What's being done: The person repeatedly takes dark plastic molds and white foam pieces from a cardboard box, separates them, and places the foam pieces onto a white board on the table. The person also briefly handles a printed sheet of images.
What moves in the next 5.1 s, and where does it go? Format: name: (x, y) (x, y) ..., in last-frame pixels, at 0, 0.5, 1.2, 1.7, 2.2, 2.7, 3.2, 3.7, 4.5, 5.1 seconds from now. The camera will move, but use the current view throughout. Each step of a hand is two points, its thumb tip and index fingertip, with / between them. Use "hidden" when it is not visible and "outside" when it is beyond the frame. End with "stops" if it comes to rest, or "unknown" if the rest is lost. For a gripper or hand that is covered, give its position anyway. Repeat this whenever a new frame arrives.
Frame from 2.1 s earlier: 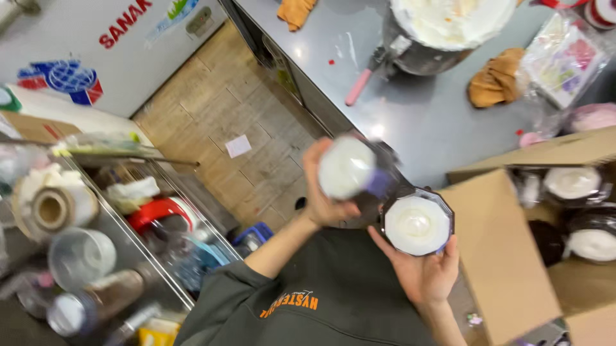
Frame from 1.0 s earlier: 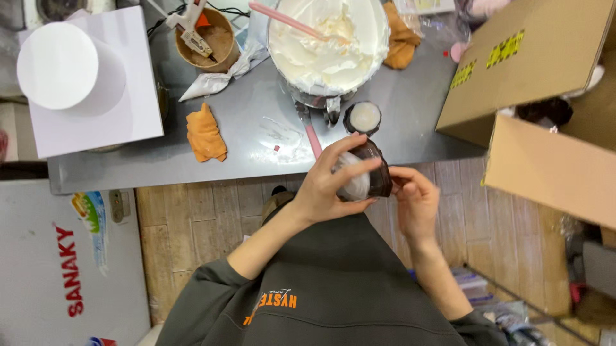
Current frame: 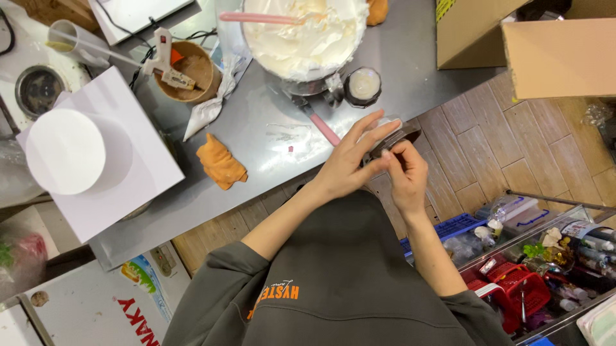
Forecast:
dark plastic mold with clear dome: (392, 140) (423, 87) (397, 74) (395, 68) (417, 78) (395, 93) (437, 37) outside stops
white foam flower piece: (383, 129) (423, 68) (395, 56) (390, 56) (404, 68) (409, 55) (391, 69) (366, 99) (154, 181) (105, 178)
white square board with round cake: (98, 154) (98, 154) (98, 154) (98, 154) (98, 154) (98, 154) (98, 154) (98, 154) (87, 149) (88, 147)
left hand: (393, 163)/(398, 122) (410, 94)/(414, 76) (386, 73)/(382, 68) (377, 57)/(376, 55) (393, 69)/(398, 56) (372, 46)/(404, 21) (381, 61)/(384, 52) (371, 116)/(333, 90) (180, 203)/(136, 188) (121, 185)/(104, 180)
right hand: (386, 153)/(385, 159) (415, 88)/(414, 96) (387, 70)/(392, 74) (403, 65)/(407, 73) (439, 68)/(442, 74) (394, 126)/(400, 121) (428, 62)/(435, 61) (395, 69)/(390, 62) (160, 183)/(147, 164) (98, 185)/(92, 164)

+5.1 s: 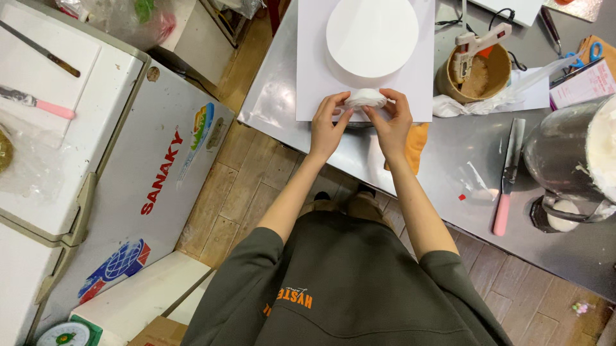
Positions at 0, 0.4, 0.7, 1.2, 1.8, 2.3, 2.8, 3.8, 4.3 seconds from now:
folded sheet with two pictures: (527, 90) (527, 90) (527, 90) (527, 90) (527, 90) (527, 90) (527, 90) (518, 90) (549, 83)
white piping bag: (470, 107) (470, 107) (470, 107) (470, 107) (470, 107) (470, 107) (470, 107) (471, 123) (422, 108)
left hand: (353, 109)/(348, 92) (354, 101)/(351, 88) (354, 98)/(350, 86) (353, 98)/(348, 86) (378, 117)/(380, 98) (375, 129)/(376, 111) (437, 181)/(442, 166) (453, 142)/(449, 134) (506, 101)/(506, 94)
right hand: (361, 100)/(379, 84) (365, 93)/(381, 80) (366, 91)/(382, 80) (368, 92)/(385, 79) (408, 146)/(413, 140) (425, 162)/(430, 157) (518, 117)/(546, 99) (575, 73)/(580, 79) (518, 143)/(524, 135)

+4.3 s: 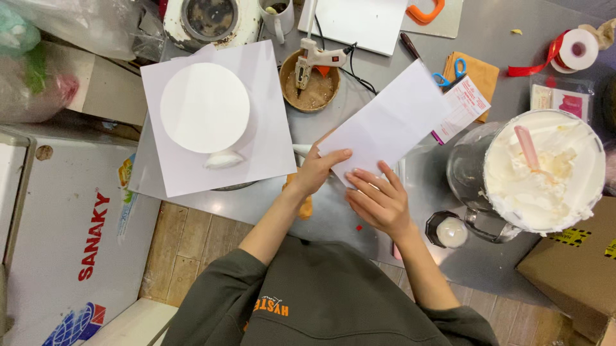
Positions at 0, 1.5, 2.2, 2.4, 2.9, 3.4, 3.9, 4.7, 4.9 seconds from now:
folded sheet with two pictures: (385, 123) (3, 304) outside outside outside outside outside hidden hidden
printed sheet with four pictures: hidden outside outside outside outside outside outside (277, 331) outside
left hand: (348, 147)/(354, 136) outside outside outside outside outside outside (195, 300)/(190, 292) (212, 295)/(219, 283)
right hand: (351, 194)/(353, 187) (43, 304)/(33, 291) outside outside outside outside outside outside outside

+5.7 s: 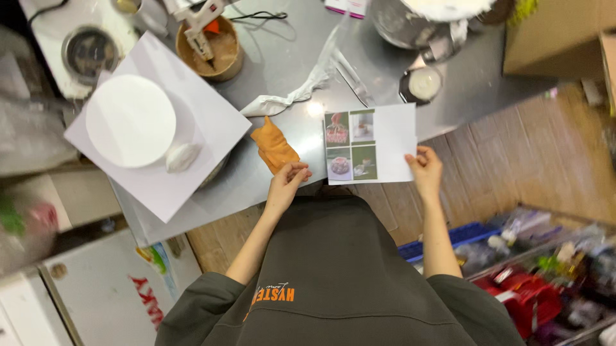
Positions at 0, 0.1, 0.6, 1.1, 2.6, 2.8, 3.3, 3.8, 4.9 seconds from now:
dark plastic mold with clear dome: (421, 85) (421, 85) (421, 85) (421, 85) (440, 106) (452, 102) (468, 73) (426, 101) (440, 91)
white foam flower piece: (424, 83) (424, 83) (424, 83) (424, 83) (437, 108) (449, 106) (467, 67) (424, 95) (436, 82)
printed sheet with four pictures: (371, 144) (362, 136) (331, 118) stops
left hand: (304, 170)/(306, 166) (305, 170)/(307, 168) (283, 173)/(281, 169) (266, 181)/(266, 170) (451, 125)/(445, 80) (459, 125)/(461, 75) (463, 100)/(467, 80) (421, 111)/(417, 110) (431, 95)/(426, 91)
right hand: (404, 149)/(410, 144) (395, 139)/(400, 132) (375, 113)/(383, 103) outside (465, 97)/(446, 105) (486, 97)/(467, 104) (456, 101)/(452, 103) (420, 104)/(421, 111) (431, 88)/(431, 94)

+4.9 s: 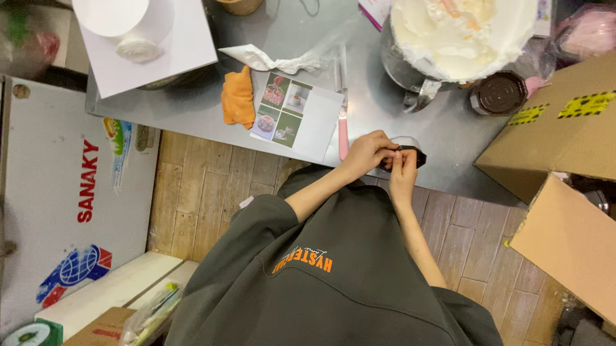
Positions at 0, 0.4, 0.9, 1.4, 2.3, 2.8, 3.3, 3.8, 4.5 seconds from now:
dark plastic mold with clear dome: (406, 154) (404, 146) (406, 147) (399, 148) (393, 150) (399, 147) (388, 139) (402, 152) (394, 150)
white foam flower piece: (406, 143) (403, 135) (401, 135) (395, 137) hidden hidden (365, 123) (393, 140) (385, 141)
left hand: (396, 152)/(396, 146) (390, 140)/(392, 135) (390, 145)/(391, 137) (388, 146)/(384, 143) (381, 151)/(378, 145) (389, 140)/(384, 134) (356, 106)/(350, 104) (381, 125)/(381, 120) (389, 134)/(399, 119)
right hand: (398, 146)/(395, 151) (391, 143)/(392, 148) (392, 142)/(390, 148) (389, 141)/(386, 148) (379, 140)/(377, 153) (385, 134)/(383, 147) (409, 145)/(406, 157) (410, 156)/(403, 158) (358, 175)/(365, 179)

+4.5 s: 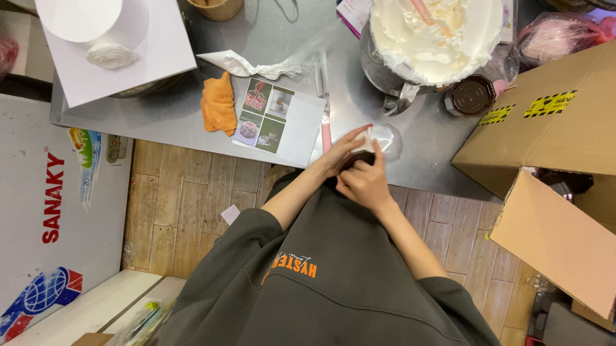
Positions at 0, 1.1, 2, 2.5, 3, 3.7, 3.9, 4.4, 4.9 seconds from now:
dark plastic mold with clear dome: (373, 151) (413, 138) stops
white foam flower piece: (364, 142) (173, 112) (52, 45) (76, 45) (53, 43) (55, 41) (61, 53) (61, 53) hidden
left hand: (368, 135)/(376, 121) (185, 117)/(181, 103) (100, 54)/(78, 30) (115, 56)/(75, 29) (81, 57)/(92, 47) (71, 71)/(89, 47) (70, 83)/(87, 63) (264, 176)/(274, 158) (392, 220)/(406, 187)
right hand: (340, 176)/(347, 180) (246, 129)/(248, 128) (193, 157)/(198, 156) (190, 162)/(196, 159) (185, 160)/(188, 158) (197, 165)/(200, 163) (220, 168)/(223, 165) (456, 235)/(449, 235) (563, 172)/outside

